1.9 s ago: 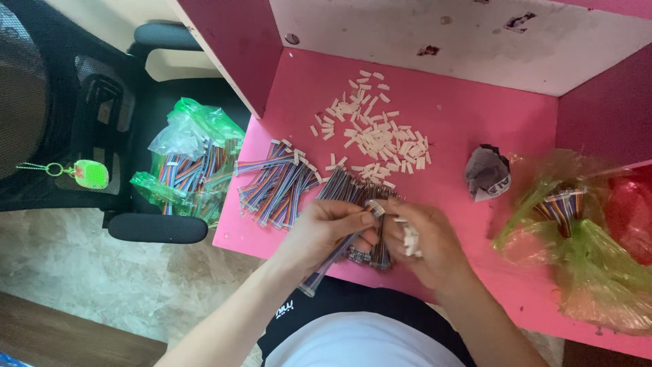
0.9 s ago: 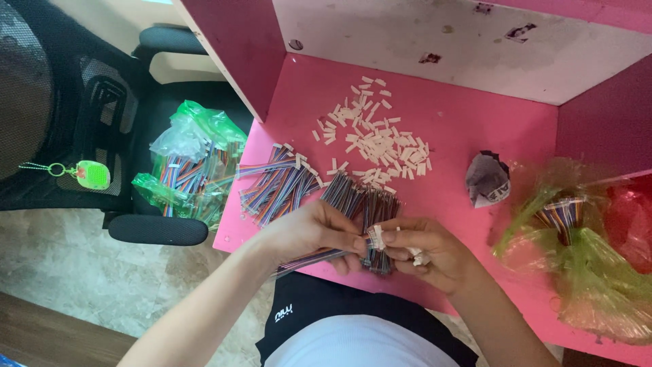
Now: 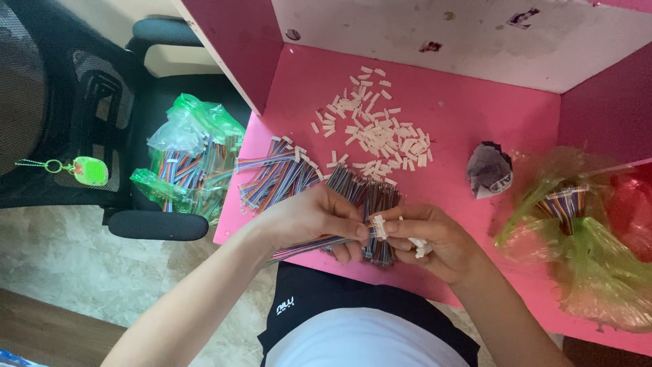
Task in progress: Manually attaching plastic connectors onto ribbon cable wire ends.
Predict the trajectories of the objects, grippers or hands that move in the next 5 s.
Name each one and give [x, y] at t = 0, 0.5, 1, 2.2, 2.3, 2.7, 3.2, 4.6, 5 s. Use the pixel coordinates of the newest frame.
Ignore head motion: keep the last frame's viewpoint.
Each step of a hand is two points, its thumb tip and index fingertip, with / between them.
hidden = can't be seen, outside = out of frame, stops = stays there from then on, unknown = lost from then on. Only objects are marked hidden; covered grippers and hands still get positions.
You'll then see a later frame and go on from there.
rainbow ribbon cable: [318, 244] [317, 246] [319, 243] [311, 223] [286, 192] [285, 189] [285, 189] hidden hidden
rainbow ribbon cable: hidden hidden hidden hidden hidden hidden [373, 216] [364, 204] [357, 256]
handful of white plastic connectors: [420, 246] [416, 233] [413, 229] [395, 239] [418, 233] [437, 222] [393, 252] hidden [420, 229]
white plastic connector: [379, 226] [374, 225] [375, 226] [356, 215] [311, 166] hidden hidden hidden hidden
left hand: [365, 231]/[364, 242] [364, 236]/[361, 245] [365, 234]/[360, 242] [342, 223]/[347, 227] [304, 177]/[307, 172] [356, 238]/[359, 218] [378, 246]/[378, 229] [354, 157]/[369, 157] [393, 229]/[396, 232]
right hand: [392, 226]/[375, 221] [384, 227]/[377, 220] [382, 229]/[377, 224] [375, 219]/[371, 212] [397, 206]/[393, 205] [427, 190]/[417, 192] [379, 233]/[383, 251] [379, 259]/[377, 272] [402, 197]/[394, 211]

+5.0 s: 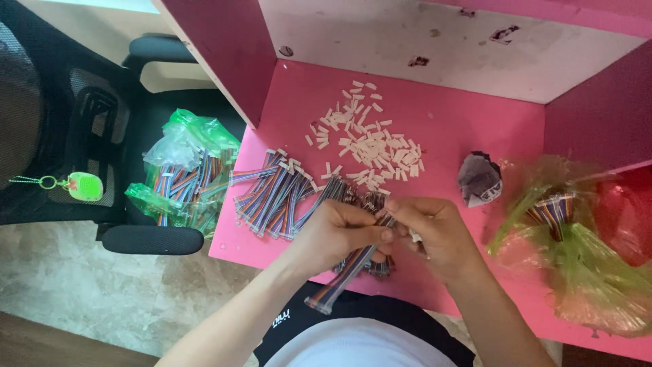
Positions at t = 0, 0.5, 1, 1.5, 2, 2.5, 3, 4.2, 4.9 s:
rainbow ribbon cable: [354, 263] [351, 264] [352, 270] [358, 271] [345, 265] [338, 254] [343, 265] [332, 259] [331, 253]
handful of white plastic connectors: [415, 236] [417, 243] [417, 242] [412, 243] [416, 247] [416, 239] [408, 252] [435, 257] [434, 254]
left hand: [388, 235]/[391, 239] [385, 231]/[387, 234] [382, 233]/[388, 238] [383, 232]/[390, 241] [377, 225]/[384, 234] [367, 222]/[376, 225] [376, 242]/[383, 247] [373, 252]/[373, 260] [373, 244]/[374, 253]
right hand: [396, 204]/[389, 218] [395, 211]/[391, 225] [397, 207]/[393, 225] [388, 208]/[376, 216] [400, 206]/[397, 234] [414, 211]/[388, 207] [388, 224]/[375, 222] [401, 241]/[386, 231] [403, 237]/[388, 227]

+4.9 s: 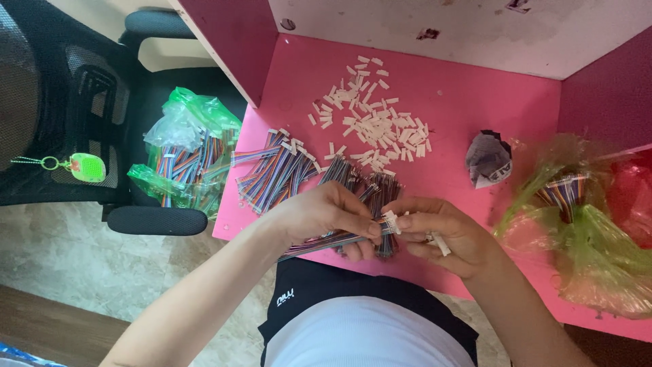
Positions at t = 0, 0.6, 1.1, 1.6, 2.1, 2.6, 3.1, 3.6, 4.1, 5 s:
rainbow ribbon cable: [332, 239] [333, 239] [333, 241] [332, 239] [330, 241] [327, 246] [324, 220] [323, 211] [324, 211] [328, 210]
handful of white plastic connectors: [437, 241] [438, 234] [437, 234] [427, 220] [423, 222] [413, 222] [416, 232] [419, 238] [420, 240] [426, 238]
white plastic connector: [392, 222] [391, 224] [390, 222] [386, 217] [383, 223] [378, 217] [380, 207] [380, 204] [381, 205] [386, 204]
left hand: [375, 230]/[375, 239] [375, 229]/[375, 238] [379, 233]/[377, 240] [378, 233]/[371, 240] [376, 229]/[372, 237] [371, 226]/[364, 240] [372, 216]/[361, 218] [360, 225]/[363, 212] [365, 224]/[369, 212] [368, 222]/[370, 212]
right hand: [405, 223]/[390, 212] [402, 224]/[388, 214] [404, 224]/[388, 214] [392, 226]/[389, 220] [390, 227]/[383, 221] [380, 225]/[375, 217] [385, 210]/[379, 206] [389, 206]/[385, 205] [393, 206]/[387, 206] [397, 203]/[393, 205]

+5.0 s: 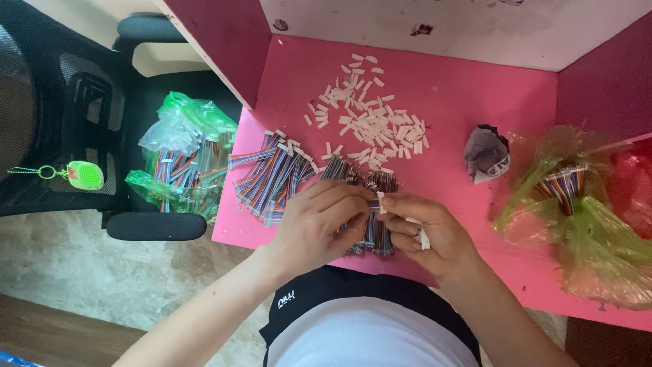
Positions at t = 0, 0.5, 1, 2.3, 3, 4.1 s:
rainbow ribbon cable: [322, 209] [321, 208] [323, 208] [281, 179] stops
rainbow ribbon cable: hidden hidden hidden [350, 212] [394, 192] [355, 245]
handful of white plastic connectors: [422, 234] [420, 235] [422, 239] [420, 218] [440, 253] [429, 221]
white plastic connector: [382, 202] [380, 202] [383, 204] [308, 148] stops
left hand: [362, 220]/[363, 210] [362, 218]/[362, 210] [368, 220]/[372, 206] [360, 258]/[358, 234] [372, 209]/[366, 221] [384, 210]/[392, 214]
right hand: [391, 200]/[388, 202] [392, 201]/[385, 201] [391, 204]/[386, 204] [412, 186]/[397, 203] [413, 234]/[401, 243] [410, 187]/[408, 209]

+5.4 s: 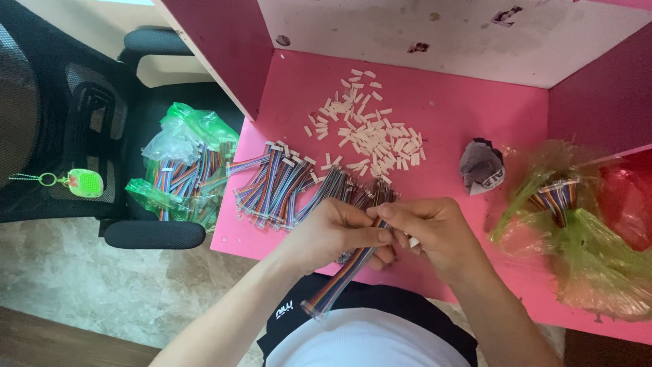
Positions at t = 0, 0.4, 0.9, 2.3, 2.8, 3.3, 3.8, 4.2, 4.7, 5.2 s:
rainbow ribbon cable: [349, 267] [346, 260] [340, 265] [339, 259] [336, 255] [327, 249] stops
handful of white plastic connectors: [414, 243] [413, 241] [410, 248] [412, 258] [407, 251] [425, 251] [428, 250] [426, 230] stops
white plastic connector: hidden hidden hidden [389, 243] [386, 223] [385, 236] stops
left hand: [384, 235]/[390, 241] [377, 223]/[383, 231] [375, 227]/[383, 235] [372, 233]/[381, 239] [375, 230]/[382, 238] [368, 245]/[365, 253] [371, 243]/[368, 251] stops
right hand: [389, 205]/[373, 215] [397, 204]/[386, 226] [394, 205]/[380, 226] [392, 230]/[376, 228] [393, 223]/[375, 222] [397, 235]/[383, 228] [397, 233]/[385, 227] [391, 234]/[384, 226] stops

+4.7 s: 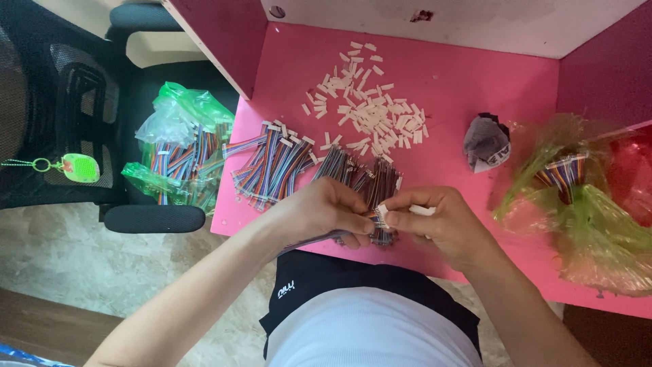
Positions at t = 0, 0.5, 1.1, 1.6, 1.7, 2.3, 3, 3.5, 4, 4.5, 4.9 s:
rainbow ribbon cable: [326, 233] [326, 235] [325, 242] [326, 233] [326, 233] [329, 231] [314, 220] [315, 218] [309, 222] [273, 164] [273, 164]
handful of white plastic connectors: [422, 211] [420, 212] [413, 215] [417, 211] [417, 209] [415, 214] [408, 211] [407, 209] [399, 212] [441, 212] [402, 251]
white plastic connector: [383, 213] [382, 215] [376, 215] [379, 210] [380, 209] [379, 213] [376, 209] [373, 204] [366, 210] [312, 156] [312, 156]
left hand: [371, 227]/[367, 232] [369, 226]/[368, 231] [367, 228]/[365, 235] [358, 208]/[366, 220] [355, 211]/[358, 224] [357, 209]/[359, 215] [368, 218]/[360, 228] [367, 214]/[361, 214] [355, 209]/[353, 219] [352, 213]/[348, 202] [369, 238]/[369, 230]
right hand: [390, 217]/[384, 210] [389, 220]/[384, 214] [381, 220]/[376, 213] [386, 212]/[379, 206] [387, 212]/[380, 205] [385, 217]/[380, 211] [378, 215]/[376, 209] [380, 208]/[378, 204] [373, 217]/[370, 214] [432, 182]/[418, 180] [386, 220]/[383, 237]

